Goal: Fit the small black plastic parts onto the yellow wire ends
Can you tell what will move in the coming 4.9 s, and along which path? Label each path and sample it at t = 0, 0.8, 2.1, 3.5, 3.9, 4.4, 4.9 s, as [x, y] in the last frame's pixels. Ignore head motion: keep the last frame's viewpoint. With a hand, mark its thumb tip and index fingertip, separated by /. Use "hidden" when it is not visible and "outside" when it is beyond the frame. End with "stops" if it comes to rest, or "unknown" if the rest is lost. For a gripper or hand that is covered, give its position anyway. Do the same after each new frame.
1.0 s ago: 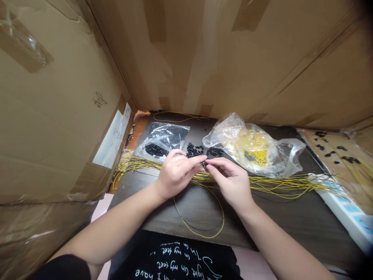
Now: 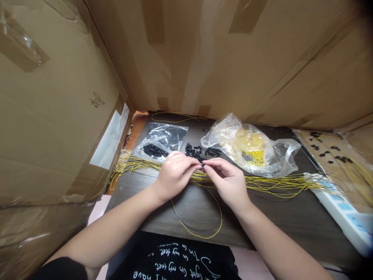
left hand: [201, 167]/[200, 167] [202, 166]/[201, 167] [200, 166]/[201, 155] [198, 164]/[198, 167] [199, 164]/[199, 165] [200, 167]/[200, 168] [200, 167]/[200, 163]
right hand: [205, 167]/[202, 164] [205, 167]/[203, 164] [204, 167]/[200, 165] [220, 158]/[211, 156] [208, 165]/[206, 164] [206, 167]/[203, 169] [211, 167]/[200, 161]

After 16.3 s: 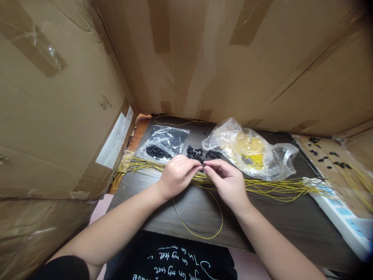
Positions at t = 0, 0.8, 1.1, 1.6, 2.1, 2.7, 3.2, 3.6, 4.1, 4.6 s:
right hand: [206, 168]/[203, 164] [204, 168]/[202, 165] [203, 168]/[202, 165] [203, 168]/[202, 166] [213, 166]/[207, 165] [205, 169]/[203, 166] stops

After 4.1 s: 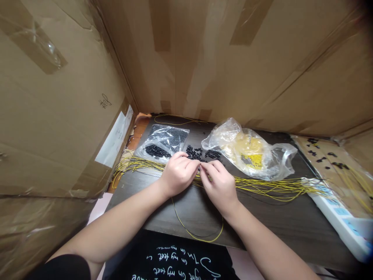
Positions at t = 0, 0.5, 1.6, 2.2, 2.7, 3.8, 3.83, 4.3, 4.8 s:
thin yellow wire: [204, 241] [204, 240] [204, 234] [203, 235] [203, 235] [203, 233] [203, 233] [203, 232] [203, 235]
small black plastic part: [200, 164] [201, 163] [204, 167] [204, 167] [204, 167] [206, 170] [206, 170] [206, 168] [201, 164]
left hand: [197, 165]/[201, 165] [197, 165]/[200, 164] [198, 168]/[203, 167] [199, 168]/[201, 167] [198, 169]/[202, 167] [202, 172]/[206, 170] stops
right hand: [202, 168]/[197, 166] [203, 167]/[202, 162] [203, 172]/[205, 166] [203, 172]/[205, 167] [202, 172]/[205, 168] [205, 174]/[207, 170] [205, 174]/[206, 169] [208, 170]/[203, 165] [206, 169]/[199, 166]

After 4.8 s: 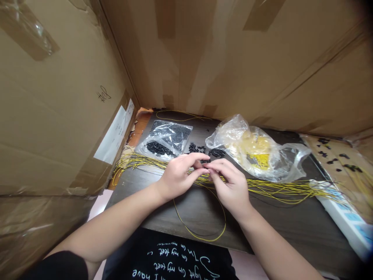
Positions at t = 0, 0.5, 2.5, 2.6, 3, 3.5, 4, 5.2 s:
thin yellow wire: [207, 240] [208, 239] [324, 190] [323, 192] [274, 181] [249, 172] [194, 141] [215, 131]
small black plastic part: [206, 164] [204, 164] [193, 154] [193, 154] [196, 154] [206, 153] [199, 157] [198, 162]
left hand: [207, 170]/[209, 159] [204, 165]/[204, 168] [195, 157]/[191, 164] [196, 156]/[191, 164] [198, 155]/[191, 161] [201, 163]/[204, 155] [199, 156]/[195, 160] [200, 161]/[194, 161]

